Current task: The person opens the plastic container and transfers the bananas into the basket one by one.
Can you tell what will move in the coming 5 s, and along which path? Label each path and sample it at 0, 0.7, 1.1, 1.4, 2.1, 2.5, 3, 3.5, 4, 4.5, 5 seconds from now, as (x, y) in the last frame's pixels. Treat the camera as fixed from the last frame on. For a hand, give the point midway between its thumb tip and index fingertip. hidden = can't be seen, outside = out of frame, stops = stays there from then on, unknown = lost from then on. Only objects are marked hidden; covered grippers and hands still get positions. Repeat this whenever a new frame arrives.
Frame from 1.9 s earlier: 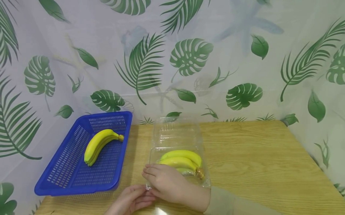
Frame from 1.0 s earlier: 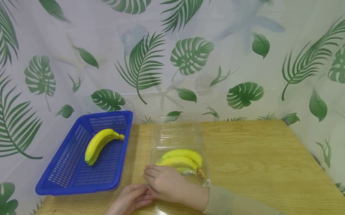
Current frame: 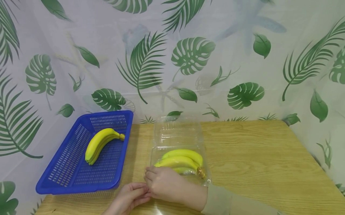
left hand: (159, 181) (157, 181) (158, 180) (158, 180) (160, 182) (166, 184) (173, 185) (180, 191) (188, 189) (195, 186) (201, 186)
right hand: (154, 177) (153, 175) (152, 177) (152, 175) (155, 173) (158, 173) (165, 174) (172, 171) (181, 168) (189, 165) (199, 167)

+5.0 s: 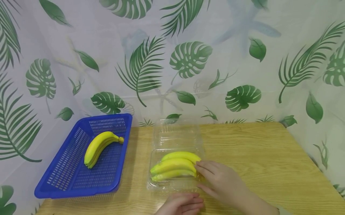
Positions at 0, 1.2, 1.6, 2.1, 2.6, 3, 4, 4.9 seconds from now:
right hand: (198, 169) (202, 173) (203, 174) (204, 173) (203, 174) (202, 174) (202, 171) (201, 171)

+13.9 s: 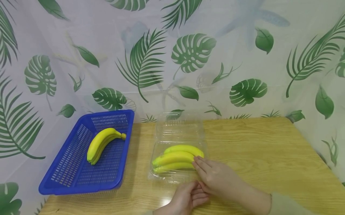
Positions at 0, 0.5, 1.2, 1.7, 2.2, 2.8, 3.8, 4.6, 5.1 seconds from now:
right hand: (199, 165) (200, 164) (199, 163) (201, 161) (200, 165) (202, 161) (203, 149) (204, 130) (204, 119)

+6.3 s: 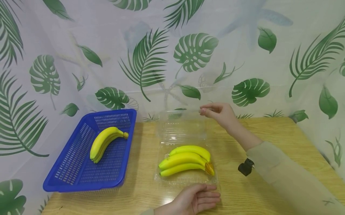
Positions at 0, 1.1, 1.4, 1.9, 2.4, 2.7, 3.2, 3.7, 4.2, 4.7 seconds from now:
left hand: (214, 180) (203, 160) (191, 148) (180, 139) (174, 139) (173, 140) (174, 143) (180, 146) (182, 149) (182, 151)

